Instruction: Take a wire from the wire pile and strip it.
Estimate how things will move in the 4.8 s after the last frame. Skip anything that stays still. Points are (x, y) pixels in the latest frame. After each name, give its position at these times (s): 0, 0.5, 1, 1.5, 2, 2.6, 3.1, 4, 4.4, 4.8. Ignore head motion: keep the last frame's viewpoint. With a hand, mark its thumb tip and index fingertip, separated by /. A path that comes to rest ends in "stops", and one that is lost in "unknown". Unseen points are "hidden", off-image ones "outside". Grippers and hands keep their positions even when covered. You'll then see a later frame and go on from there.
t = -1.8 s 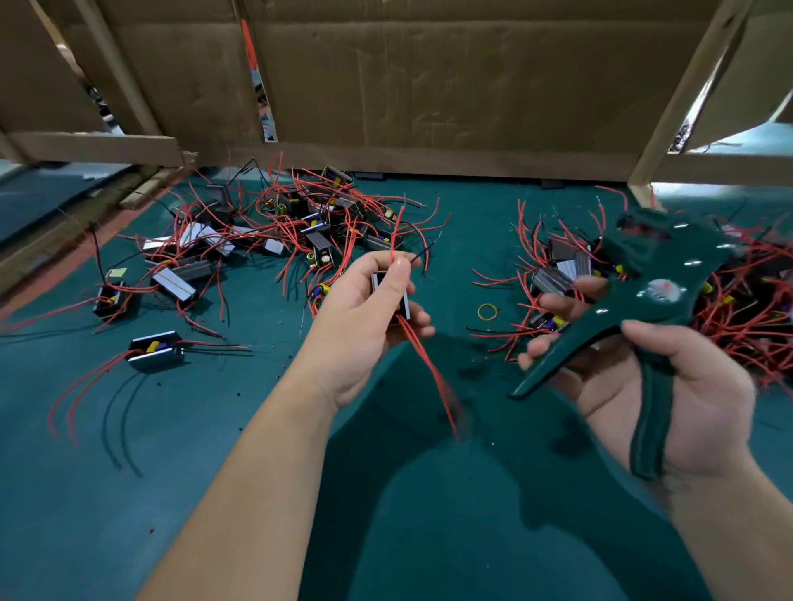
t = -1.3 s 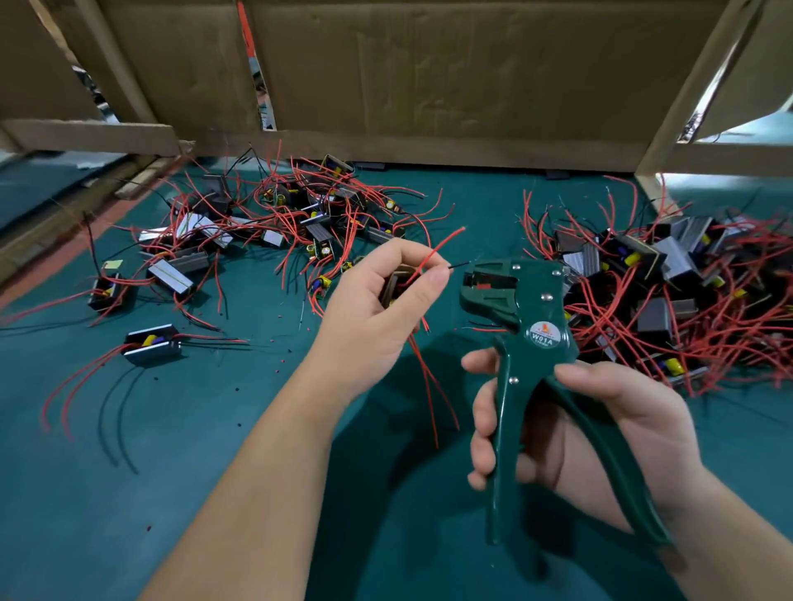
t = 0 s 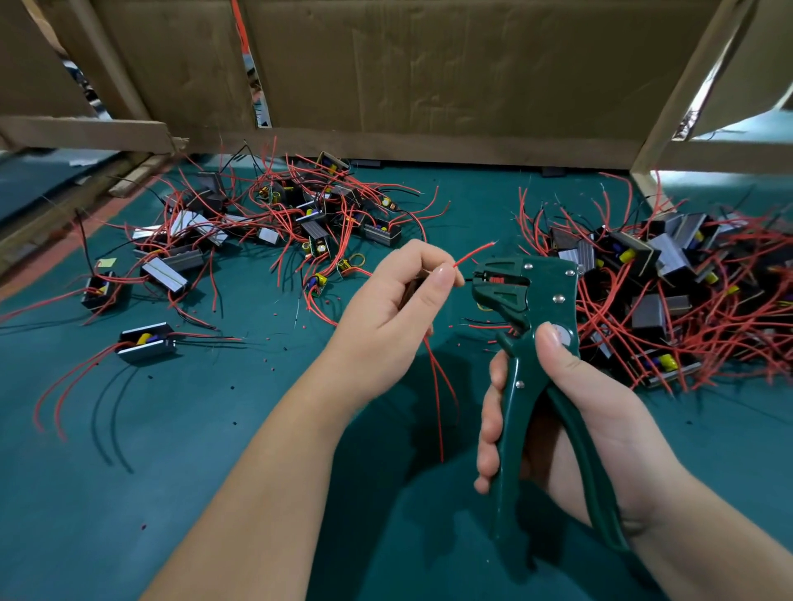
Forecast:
green wire stripper: (540, 353) (547, 339) (534, 358) (542, 355) (542, 359) (520, 351) (612, 312) (571, 325) (564, 331) (565, 330)
small metal module with wires: (411, 291) (396, 288) (392, 295) (386, 289) (385, 292) (426, 309) (552, 276) (614, 243) stops
small metal module with wires: (165, 275) (165, 275) (165, 275) (165, 275) (165, 275) (165, 275) (165, 275) (362, 222) (415, 234) (412, 230)
left hand: (446, 268)/(461, 284) (440, 263)/(456, 277) (445, 286)/(447, 286) (434, 281)/(439, 282) (435, 282)/(440, 283) (430, 266)/(451, 279) (272, 274)/(261, 246) (391, 278)/(392, 271) (446, 287)/(454, 258) (454, 304)/(448, 258)
right hand: (543, 332)/(488, 389) (557, 314)/(492, 353) (546, 369)/(473, 385) (552, 375)/(486, 386) (525, 374)/(496, 402) (539, 386)/(433, 366) (564, 336)/(558, 294) (604, 350)/(496, 301) (605, 362)/(474, 317) (594, 362)/(474, 321)

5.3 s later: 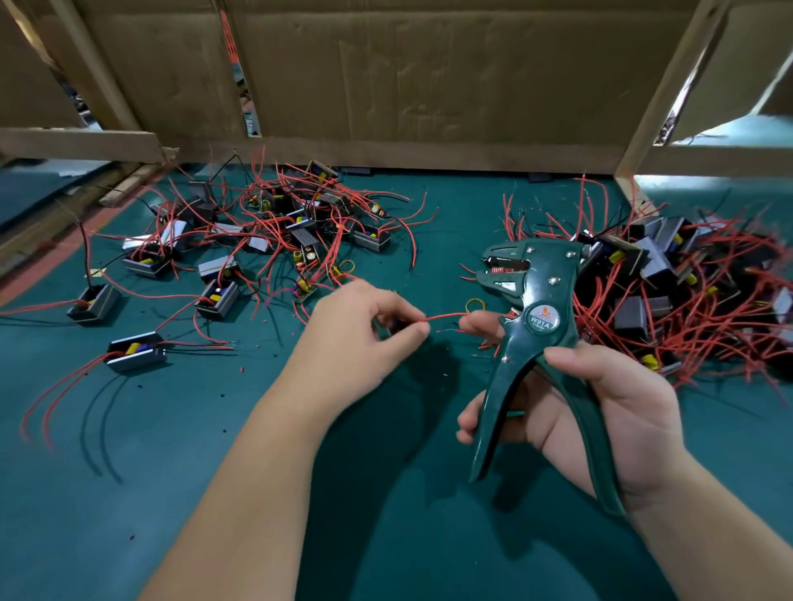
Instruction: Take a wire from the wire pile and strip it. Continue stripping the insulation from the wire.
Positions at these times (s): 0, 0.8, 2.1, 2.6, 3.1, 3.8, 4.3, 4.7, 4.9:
green wire stripper: (534, 336) (506, 359) (536, 340) (505, 358) (517, 363) (516, 367) (535, 348) (516, 348) (533, 337)
small metal module with wires: (383, 327) hidden (350, 298) (360, 298) (356, 296) (359, 298) hidden hidden hidden
left hand: (429, 326)/(429, 323) (427, 278)/(426, 303) (424, 279)/(414, 296) (417, 263)/(427, 301) (417, 266)/(421, 304) (417, 270)/(417, 295) (425, 274)/(434, 318) (439, 310)/(446, 343) (434, 313)/(452, 334)
right hand: (548, 364)/(459, 327) (508, 393)/(440, 391) (528, 345)/(484, 361) (520, 382)/(451, 388) (497, 390)/(463, 395) (486, 390)/(461, 402) (512, 333)/(486, 371) (515, 371)/(433, 335) (518, 363)/(460, 310)

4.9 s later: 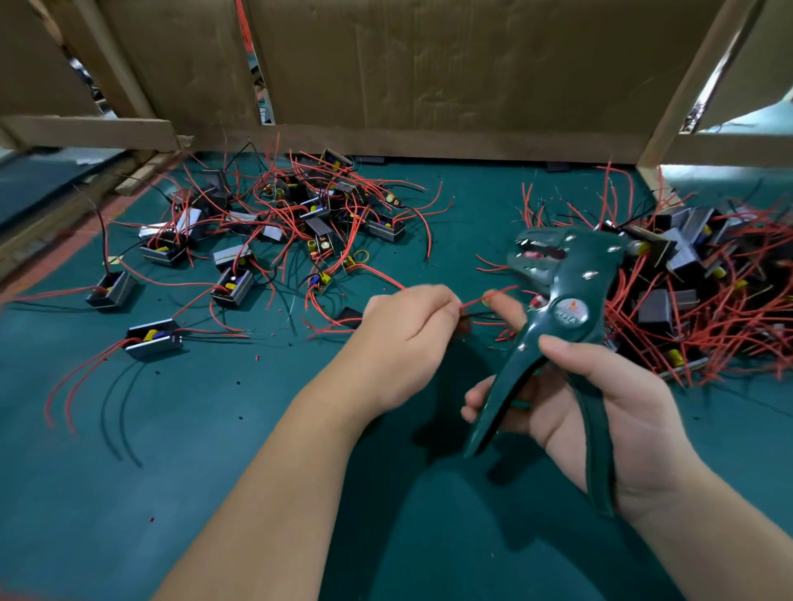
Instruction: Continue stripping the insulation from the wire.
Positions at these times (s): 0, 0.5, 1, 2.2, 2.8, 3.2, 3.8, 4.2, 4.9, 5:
green wire stripper: (559, 328) (650, 301) (603, 316) (560, 329) (609, 309) (590, 317) (596, 318) (594, 319) (574, 324) (558, 331)
small metal module with wires: (233, 286) (235, 268) (237, 253) (464, 366) (433, 373) (429, 383) (422, 398) (418, 407) hidden hidden
small metal module with wires: (232, 257) (232, 257) (262, 211) (233, 258) stops
left hand: (453, 304)/(471, 326) (204, 277)/(184, 216) (265, 219)/(230, 202) (483, 300)/(504, 318) (474, 305)/(474, 319) (480, 305)/(489, 305) (469, 306)/(472, 317) (489, 317)/(485, 342) (455, 270)/(465, 267) (455, 272)/(464, 273)
right hand: (544, 354)/(481, 301) (603, 321)/(590, 272) (573, 342)/(541, 289) (581, 355)/(459, 320) (628, 329)/(505, 294) (592, 342)/(492, 305) (602, 345)/(508, 306) (598, 341)/(493, 312) (592, 336)/(488, 322) (571, 333)/(471, 338)

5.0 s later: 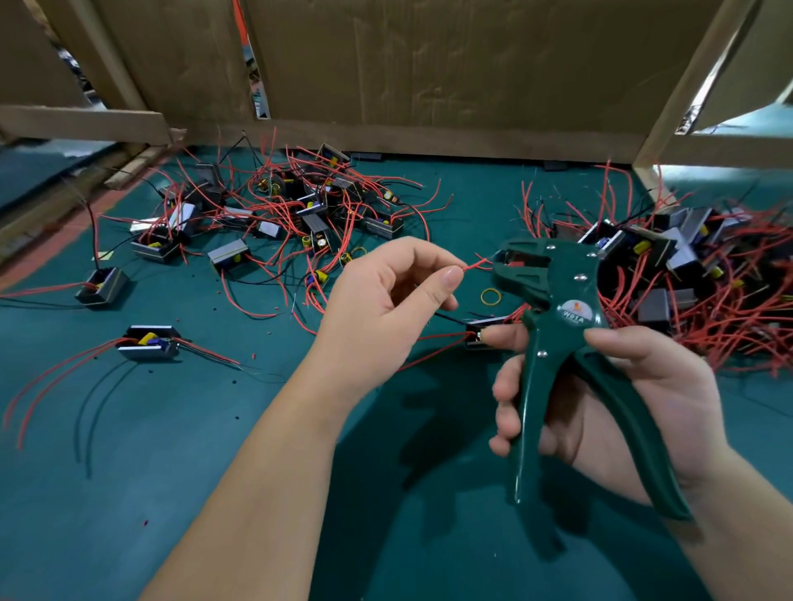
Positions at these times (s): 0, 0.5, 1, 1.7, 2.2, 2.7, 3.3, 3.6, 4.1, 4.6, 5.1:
green wire stripper: (564, 330) (554, 349) (553, 349) (586, 325) (543, 351) (551, 356) (546, 343) (533, 352) (600, 319) (580, 325) (619, 308)
small metal module with wires: hidden hidden hidden hidden hidden hidden (430, 358) (471, 348) (559, 315) hidden hidden
small metal module with wires: (228, 254) (228, 254) (228, 254) (228, 254) (228, 254) (228, 254) (228, 254) (228, 254) (228, 254) (261, 247) (458, 215)
left hand: (457, 270)/(466, 271) (455, 268)/(466, 269) (462, 274)/(468, 277) (444, 252)/(443, 247) (452, 281)/(452, 293) (451, 287)/(455, 296) (430, 262)/(426, 233) (407, 271)/(410, 232) (188, 273)/(157, 216) (272, 264)/(279, 289) (396, 256)/(416, 231)
right hand: (578, 332)/(474, 336) (552, 350)/(494, 389) (566, 320)/(499, 394) (599, 300)/(533, 339) (553, 350)/(481, 384) (550, 330)/(501, 406) (556, 339)/(459, 354) (535, 389)/(446, 334) (578, 348)/(546, 325) (591, 345)/(489, 326) (642, 302)/(522, 294)

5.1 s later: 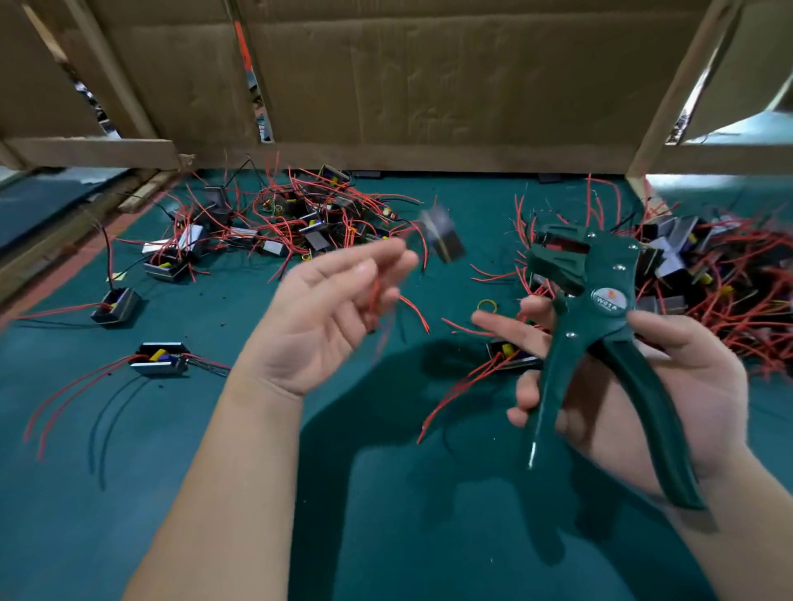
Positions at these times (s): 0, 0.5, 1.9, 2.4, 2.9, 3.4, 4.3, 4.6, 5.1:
green wire stripper: (596, 317) (590, 321) (518, 357) (550, 349) (565, 356) (559, 362) (571, 334) (558, 344) (525, 374)
small metal module with wires: (441, 234) (491, 296) (434, 334) (394, 335) (395, 334) (395, 334) (409, 333) stops
left hand: (387, 273)/(405, 248) (427, 301)/(446, 294) (427, 256)/(444, 251) (433, 261)/(438, 259) (422, 264)/(439, 265) (422, 265)/(442, 269) (382, 228)/(430, 281) (435, 259)/(444, 289) (448, 276)/(443, 277)
right hand: (616, 311)/(507, 306) (586, 313)/(486, 306) (515, 364)/(428, 367) (548, 369)/(455, 354) (522, 367)/(484, 376) (546, 368)/(497, 398) (582, 301)/(515, 355) (576, 364)/(476, 358) (562, 332)/(452, 396)

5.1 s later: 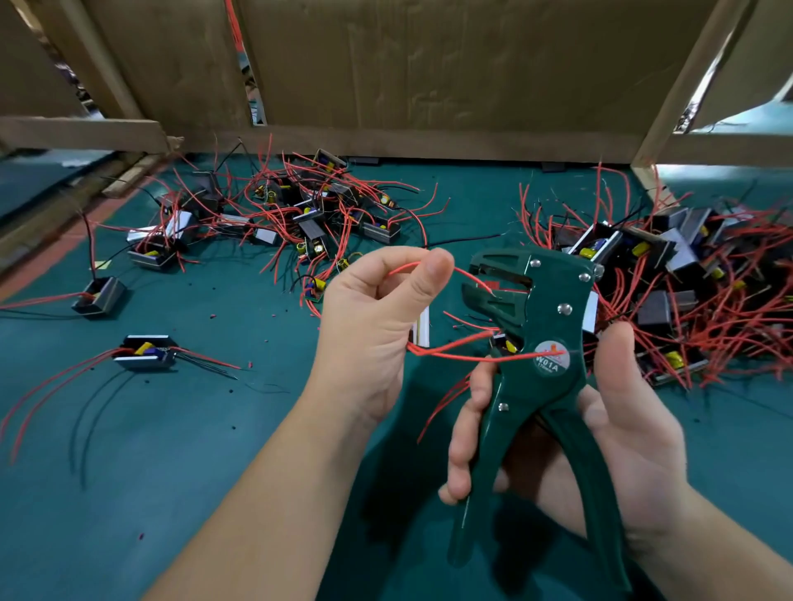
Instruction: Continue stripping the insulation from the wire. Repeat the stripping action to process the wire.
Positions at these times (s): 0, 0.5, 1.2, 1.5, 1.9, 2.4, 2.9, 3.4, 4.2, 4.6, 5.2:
green wire stripper: (539, 374) (554, 384) (569, 381) (597, 335) (539, 357) (607, 319) (602, 322) (580, 336) (562, 346) (558, 347) (549, 355)
small metal module with wires: (419, 327) (430, 326) (430, 333) (424, 334) (435, 324) (536, 306) (489, 308) stops
left hand: (457, 268)/(451, 269) (439, 268)/(448, 271) (465, 247)/(459, 282) (449, 246)/(468, 283) (419, 232)/(457, 300) (241, 235)/(255, 236) (297, 294)/(330, 259) (279, 277)/(266, 238) (323, 284)/(299, 238) (348, 263)/(344, 223) (378, 238)/(387, 230)
right hand: (581, 330)/(460, 397) (601, 332)/(496, 389) (603, 369)/(515, 425) (626, 303)/(535, 345) (597, 312)/(434, 353) (652, 297)/(526, 295) (598, 316)/(516, 325) (604, 348)/(492, 335) (586, 364)/(481, 347) (581, 368)/(479, 354) (535, 377)/(466, 363)

